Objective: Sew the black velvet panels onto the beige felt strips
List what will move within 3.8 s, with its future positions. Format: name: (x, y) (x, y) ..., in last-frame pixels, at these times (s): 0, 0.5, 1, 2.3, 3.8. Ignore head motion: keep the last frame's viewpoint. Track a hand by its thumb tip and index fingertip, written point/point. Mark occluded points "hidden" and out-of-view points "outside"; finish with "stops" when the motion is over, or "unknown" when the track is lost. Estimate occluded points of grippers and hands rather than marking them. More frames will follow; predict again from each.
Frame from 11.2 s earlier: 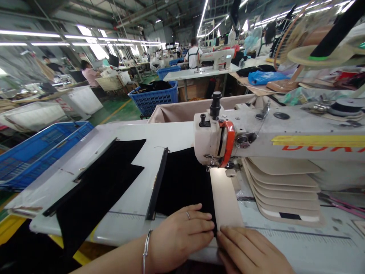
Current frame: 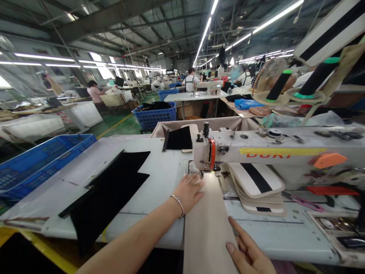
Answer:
black velvet panel: (117, 175) (117, 175) (117, 175) (136, 227) (185, 228)
beige felt strip: (208, 225) (209, 222) (208, 222) (210, 231) (224, 234)
left hand: (204, 196)/(205, 184) (204, 191)/(207, 183) (204, 191)/(207, 182) (176, 179)/(180, 180) (198, 176)/(198, 177)

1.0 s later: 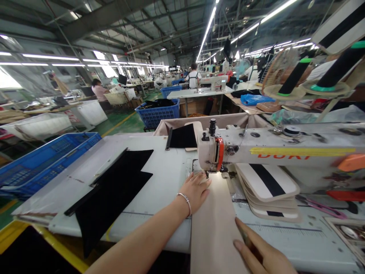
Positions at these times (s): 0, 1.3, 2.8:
black velvet panel: (121, 174) (139, 230) (190, 229)
beige felt strip: (214, 225) (217, 235) (232, 239)
left hand: (210, 192)/(213, 182) (180, 180)/(184, 181) (203, 175)/(203, 177)
right hand: (238, 241)/(235, 220) (216, 200)/(210, 187) (214, 199)/(210, 183)

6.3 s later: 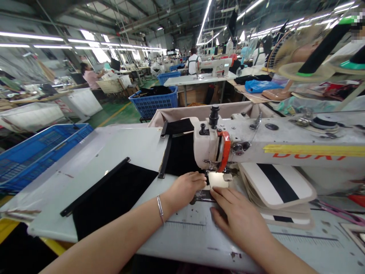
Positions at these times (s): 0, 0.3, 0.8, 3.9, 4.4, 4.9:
black velvet panel: (181, 155) (182, 149) (180, 148) (181, 128) stops
beige felt strip: (218, 180) (216, 176) (214, 176) (203, 117) stops
black velvet panel: (108, 199) (108, 199) (108, 199) (108, 199) (108, 215) (144, 225)
beige felt strip: (278, 183) (278, 183) (278, 183) (214, 231) (215, 238) (216, 241)
left hand: (202, 188)/(208, 189) (201, 179)/(206, 179) (199, 174)/(205, 176) (194, 186)/(203, 178) (141, 174)/(140, 174) unknown
right hand: (216, 208)/(211, 192) (213, 199)/(209, 183) (212, 196)/(209, 180) unknown

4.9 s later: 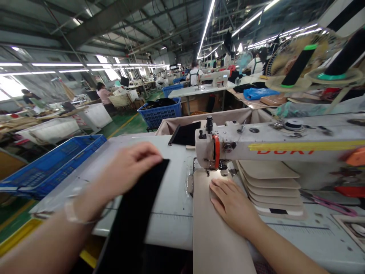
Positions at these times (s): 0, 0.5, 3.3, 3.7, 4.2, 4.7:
black velvet panel: (157, 214) (194, 222) (190, 183) (190, 180) (189, 166) (186, 153)
beige felt strip: (218, 231) (231, 235) (222, 196) (222, 194) (220, 183) (216, 176)
right hand: (215, 198)/(210, 186) (216, 197)/(210, 182) (225, 233)/(216, 224) (228, 229)/(217, 220) (221, 212)/(213, 199) (216, 197)/(211, 181)

